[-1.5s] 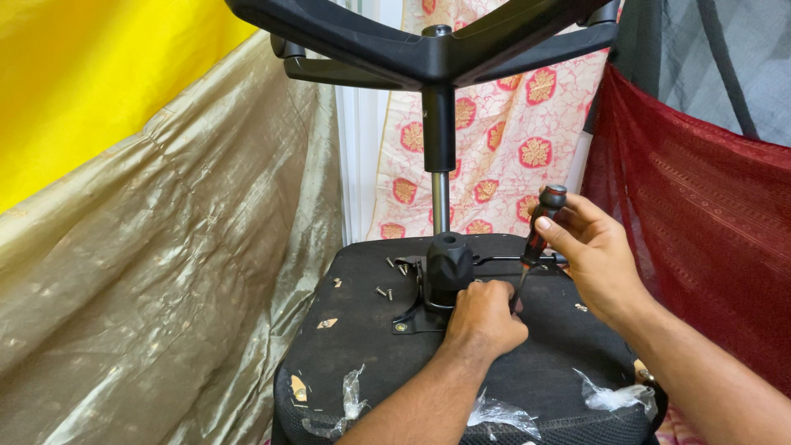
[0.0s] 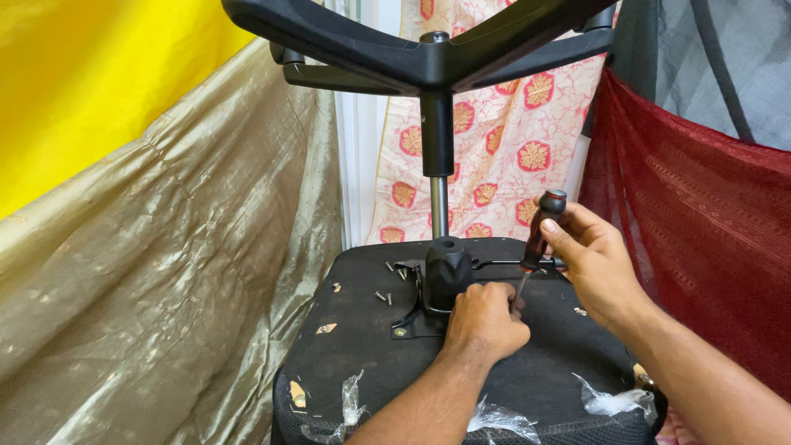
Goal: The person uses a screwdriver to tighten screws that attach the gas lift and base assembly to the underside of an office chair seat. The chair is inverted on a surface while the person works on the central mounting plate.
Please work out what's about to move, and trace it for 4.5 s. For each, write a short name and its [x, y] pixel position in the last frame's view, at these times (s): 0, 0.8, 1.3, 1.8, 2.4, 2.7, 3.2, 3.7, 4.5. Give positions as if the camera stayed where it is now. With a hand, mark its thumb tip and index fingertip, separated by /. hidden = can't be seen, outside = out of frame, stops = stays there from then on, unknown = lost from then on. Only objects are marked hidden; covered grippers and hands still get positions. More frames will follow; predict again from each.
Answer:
right hand: [544, 225]/[536, 214] [545, 225]/[539, 198] [541, 228]/[538, 207] [553, 221]/[545, 197] [544, 222]/[535, 215] [545, 222]/[535, 215] [558, 216]/[542, 206] [560, 214]/[544, 205] [552, 223]/[546, 201]

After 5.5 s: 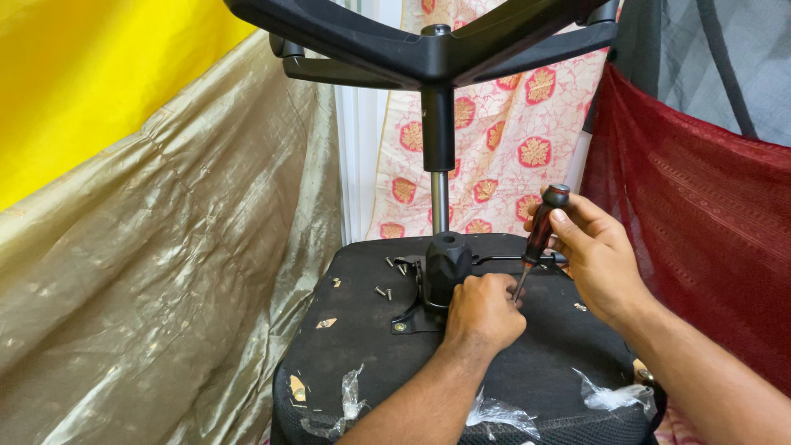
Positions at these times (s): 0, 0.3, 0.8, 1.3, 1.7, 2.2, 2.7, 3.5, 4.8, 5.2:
left hand: [510, 301]/[521, 295] [514, 301]/[518, 292] [513, 302]/[513, 291] [515, 309]/[511, 300] [515, 305]/[518, 296] [514, 302]/[517, 293] [523, 306]/[515, 293] [518, 286]/[515, 278] [521, 300]/[514, 289] [525, 301]/[512, 290]
right hand: [555, 212]/[540, 200] [553, 217]/[541, 206] [546, 220]/[537, 202] [546, 224]/[537, 207] [559, 218]/[541, 208] [557, 210]/[540, 197] [551, 217]/[538, 203] [560, 214]/[537, 207] [541, 222]/[530, 212] [540, 225]/[530, 209]

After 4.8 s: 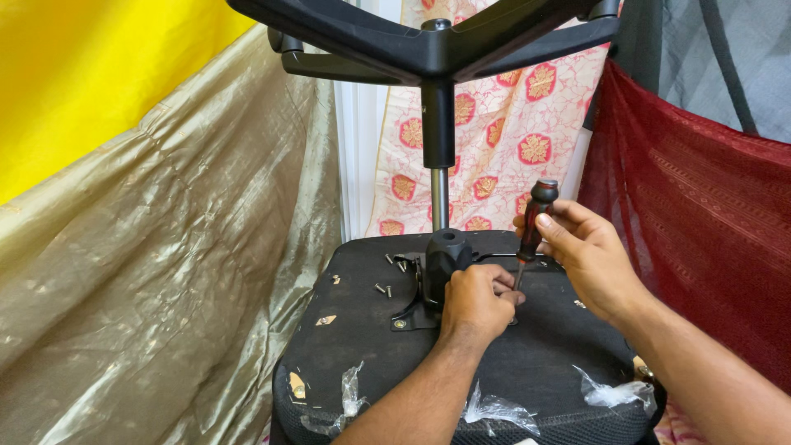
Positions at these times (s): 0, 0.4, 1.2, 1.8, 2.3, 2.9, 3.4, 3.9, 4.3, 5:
left hand: [520, 298]/[513, 288] [525, 300]/[511, 289] [518, 293]/[517, 283] [513, 298]/[512, 290] [501, 287]/[513, 282] [520, 291]/[512, 283] [517, 293]/[510, 285] [507, 292]/[520, 278] stops
right hand: [541, 220]/[530, 211] [540, 224]/[530, 208] [549, 214]/[534, 206] [535, 218]/[526, 193] [539, 216]/[524, 196] [536, 221]/[518, 209] [539, 216]/[527, 206] [541, 220]/[519, 206] [541, 215]/[521, 208] [543, 220]/[520, 213]

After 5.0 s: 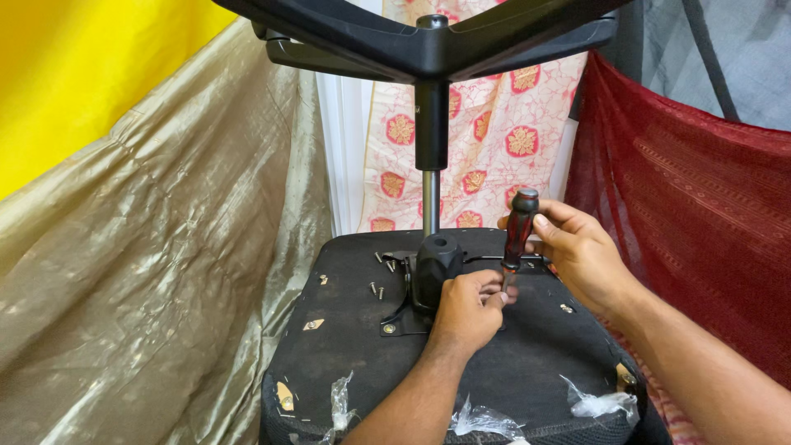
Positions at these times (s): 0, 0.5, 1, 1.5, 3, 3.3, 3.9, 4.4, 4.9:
right hand: [537, 218]/[514, 212] [523, 224]/[514, 212] [531, 223]/[512, 210] [520, 223]/[508, 205] [527, 224]/[519, 206] [534, 220]/[516, 205] [517, 231]/[512, 210] [532, 223]/[519, 197] [522, 226]/[514, 211]

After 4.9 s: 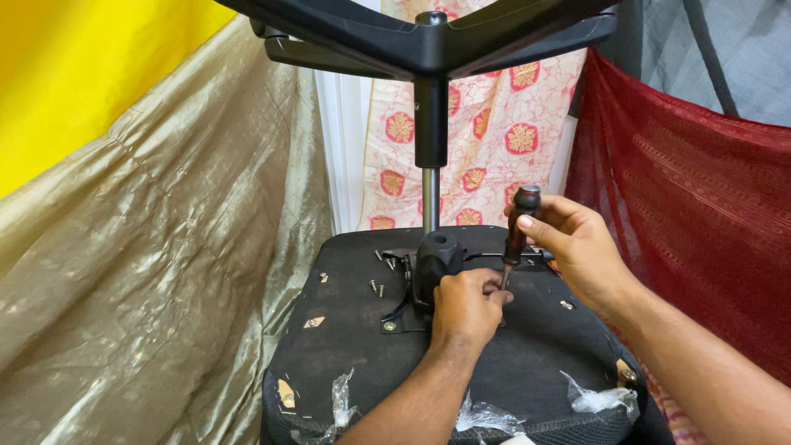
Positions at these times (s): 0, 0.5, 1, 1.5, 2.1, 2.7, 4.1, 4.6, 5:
right hand: [522, 223]/[514, 208] [531, 215]/[515, 204] [538, 209]/[520, 200] [536, 214]/[544, 207] [546, 211]/[542, 192] [537, 212]/[531, 201] [527, 219]/[520, 193] stops

